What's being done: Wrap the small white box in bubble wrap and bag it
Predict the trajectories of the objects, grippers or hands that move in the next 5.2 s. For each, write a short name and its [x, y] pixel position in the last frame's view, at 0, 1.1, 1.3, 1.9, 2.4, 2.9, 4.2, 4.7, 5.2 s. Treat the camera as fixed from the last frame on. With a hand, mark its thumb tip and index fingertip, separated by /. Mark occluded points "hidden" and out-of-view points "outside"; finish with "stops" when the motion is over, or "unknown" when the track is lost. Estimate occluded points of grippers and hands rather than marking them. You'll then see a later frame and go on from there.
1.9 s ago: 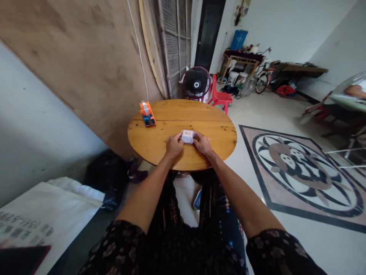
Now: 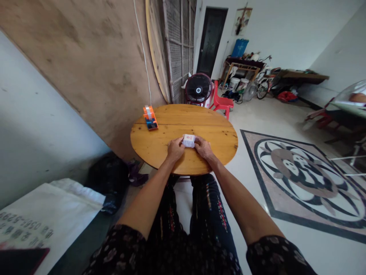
right hand: [195, 145]/[191, 137] [195, 145]/[191, 138] [195, 145]/[191, 138] [195, 146]/[192, 137] [193, 147]/[194, 136] [191, 147]/[192, 137] [198, 130]/[195, 129] [199, 125]/[194, 123] [194, 125]/[190, 124]

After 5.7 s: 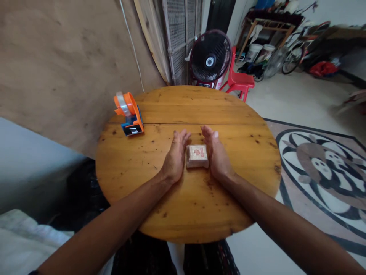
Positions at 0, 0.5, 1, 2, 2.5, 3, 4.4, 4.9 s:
left hand: [173, 131]/[187, 128] [183, 131]/[195, 128] [182, 149]/[183, 134] [194, 164]/[194, 144] [192, 164]/[200, 151] [197, 163]/[198, 143] [204, 168]/[202, 128] [203, 158]/[197, 128]
right hand: [217, 131]/[204, 125] [208, 135]/[198, 126] [219, 130]/[204, 124] [213, 129]/[206, 129] [208, 134]/[196, 126] [200, 144]/[198, 136] [209, 137]/[208, 136] [213, 131]/[212, 133]

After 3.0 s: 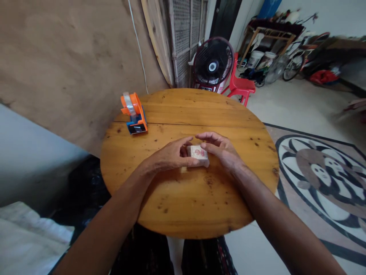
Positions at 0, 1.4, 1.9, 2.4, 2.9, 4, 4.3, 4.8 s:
small white box with red logo: [198, 155] [203, 155] [204, 159] [201, 159] [204, 158] [201, 168] [201, 167] [198, 159]
pinkish bubble wrap sheet: [199, 157] [203, 153] [204, 153] [203, 151] [204, 150] [203, 153] [203, 154] [199, 148]
left hand: [199, 162]/[200, 143] [205, 167]/[205, 129] [205, 156]/[199, 128] [198, 147]/[200, 136] [201, 155]/[202, 148] [197, 146]/[195, 151] [200, 147]/[204, 146] [200, 144]/[201, 134]
right hand: [202, 143]/[200, 136] [211, 137]/[210, 136] [215, 132]/[214, 133] [206, 123]/[206, 124] [207, 122]/[207, 125] [213, 116]/[212, 120] [213, 116]/[212, 119] [214, 117]/[215, 124]

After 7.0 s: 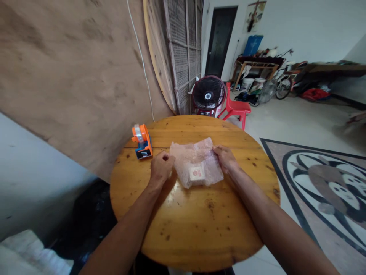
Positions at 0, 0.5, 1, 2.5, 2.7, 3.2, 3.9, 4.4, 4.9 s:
pinkish bubble wrap sheet: [196, 163] [197, 164] [196, 164] [192, 194] [193, 190] [195, 187] [199, 181] stops
left hand: [172, 158]/[172, 162] [176, 158]/[180, 154] [188, 167]/[188, 162] [183, 154]/[197, 154] [181, 152]/[198, 153] [186, 158]/[191, 151] [198, 184]/[193, 152] [198, 190]/[195, 155] [198, 192]/[195, 154]
right hand: [211, 148]/[215, 152] [213, 148]/[213, 145] [209, 150]/[209, 153] [198, 173]/[187, 174] [196, 168]/[186, 165] [204, 162]/[200, 161] [207, 157]/[205, 153] [203, 155]/[203, 151] [207, 155]/[207, 153]

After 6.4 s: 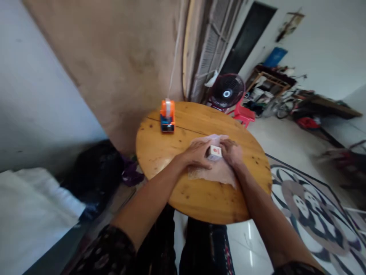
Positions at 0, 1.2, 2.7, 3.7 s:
small white box with red logo: [215, 153] [232, 150] [256, 161] [256, 161]
right hand: [222, 145]/[220, 143] [237, 156]/[233, 147] [218, 148]/[217, 140] [218, 147]/[218, 140]

